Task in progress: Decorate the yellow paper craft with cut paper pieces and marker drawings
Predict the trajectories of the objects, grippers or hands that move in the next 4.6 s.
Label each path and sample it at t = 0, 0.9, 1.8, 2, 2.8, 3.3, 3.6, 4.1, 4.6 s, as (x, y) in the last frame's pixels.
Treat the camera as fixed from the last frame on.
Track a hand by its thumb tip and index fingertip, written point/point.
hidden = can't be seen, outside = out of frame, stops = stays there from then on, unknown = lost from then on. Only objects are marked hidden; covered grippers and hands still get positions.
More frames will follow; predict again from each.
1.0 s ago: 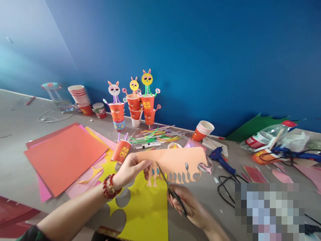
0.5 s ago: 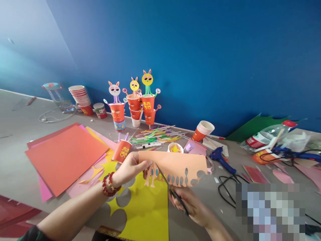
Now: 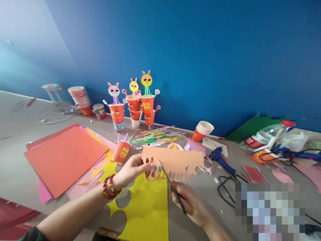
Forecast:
black-handled scissors: (173, 188) (169, 194) stops
right hand: (171, 195)/(178, 202) (176, 204)/(173, 210) (174, 207)/(172, 208) (174, 206)/(173, 209) (172, 207)/(170, 209) (171, 207)/(170, 206) (170, 206)/(171, 206) (172, 204)/(169, 207) (171, 203)/(168, 207)

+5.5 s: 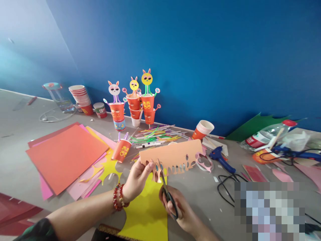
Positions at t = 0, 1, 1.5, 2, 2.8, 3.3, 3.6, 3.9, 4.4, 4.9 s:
peach paper sheet with cut-outs: (171, 157) (169, 154) (168, 153) (167, 152) (167, 151) (169, 150) stops
left hand: (155, 162)/(154, 168) (155, 164)/(156, 171) (155, 165)/(157, 173) (155, 164)/(156, 174) (157, 166)/(160, 178) (152, 165)/(155, 168) (154, 161)/(154, 163) (153, 162)/(154, 162) (153, 161)/(154, 160) (154, 160)/(154, 162)
right hand: (168, 200)/(167, 204) (171, 202)/(169, 208) (170, 200)/(168, 206) (170, 201)/(170, 207) (168, 199)/(169, 206) (166, 196)/(167, 202) (167, 199)/(167, 204) (168, 198)/(166, 202) (167, 197)/(168, 202) (172, 198)/(174, 208)

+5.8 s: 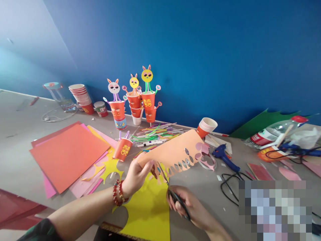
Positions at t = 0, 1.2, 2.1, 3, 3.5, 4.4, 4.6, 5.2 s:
peach paper sheet with cut-outs: (171, 152) (168, 151) (168, 152) (170, 157) (170, 159) (172, 163) (172, 160) (169, 152)
right hand: (176, 202)/(175, 206) (170, 196)/(175, 204) (170, 197)/(176, 207) (172, 199)/(178, 205) (173, 199)/(180, 205) (172, 198)/(179, 204) (173, 197)/(180, 203) (177, 199)/(178, 204)

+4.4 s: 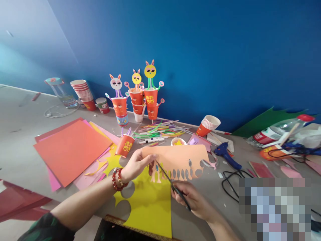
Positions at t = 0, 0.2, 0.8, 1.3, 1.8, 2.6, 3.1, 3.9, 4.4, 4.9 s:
peach paper sheet with cut-outs: (175, 160) (175, 156) (172, 149) (169, 145) (162, 135) (169, 143) (169, 144) (169, 144) (169, 144) (173, 145)
left hand: (157, 154)/(157, 161) (157, 153)/(156, 160) (158, 157)/(157, 157) (160, 155)/(160, 164) (151, 152)/(155, 156) (159, 159)/(161, 162) (159, 160)/(161, 163) (159, 160)/(162, 164) (160, 159)/(162, 161) (160, 158)/(163, 167)
right hand: (175, 194)/(181, 200) (176, 193)/(182, 199) (180, 194)/(180, 200) (181, 194)/(180, 200) (176, 201)/(176, 200) (179, 199)/(174, 200) (177, 197)/(173, 198) (177, 195)/(174, 201) stops

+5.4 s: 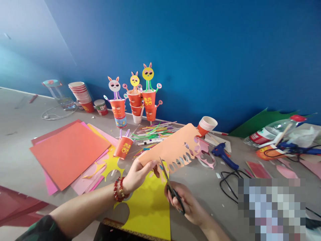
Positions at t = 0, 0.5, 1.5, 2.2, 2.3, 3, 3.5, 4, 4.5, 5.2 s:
peach paper sheet with cut-outs: (171, 148) (171, 149) (171, 158) (176, 166) (176, 167) (177, 169) (176, 167) (175, 165) (171, 159) (170, 149)
black-handled scissors: (170, 186) (170, 187) (169, 193) (169, 195) (169, 195) (169, 195) (169, 195) (169, 194) (169, 191) (171, 189)
left hand: (158, 159)/(158, 172) (158, 159)/(158, 173) (153, 158)/(157, 159) (155, 161)/(156, 166) stops
right hand: (172, 197)/(171, 202) (174, 198)/(173, 203) (178, 208)/(179, 212) (168, 208)/(176, 212) (168, 208)/(176, 212) (171, 209)/(175, 212) (168, 208)/(175, 210) (168, 204)/(175, 209) (172, 204)/(177, 208) (175, 201)/(178, 206)

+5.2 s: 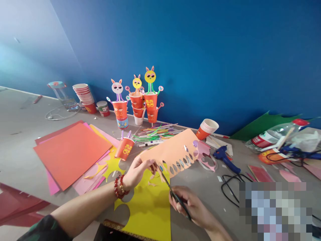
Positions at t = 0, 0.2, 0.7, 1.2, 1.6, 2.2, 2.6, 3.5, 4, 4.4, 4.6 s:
left hand: (155, 159)/(155, 168) (154, 158)/(156, 166) (156, 161)/(157, 168) (156, 160)/(157, 165) (156, 160)/(157, 171) (157, 161)/(156, 166) (156, 160)/(157, 170) (158, 165)/(157, 169) stops

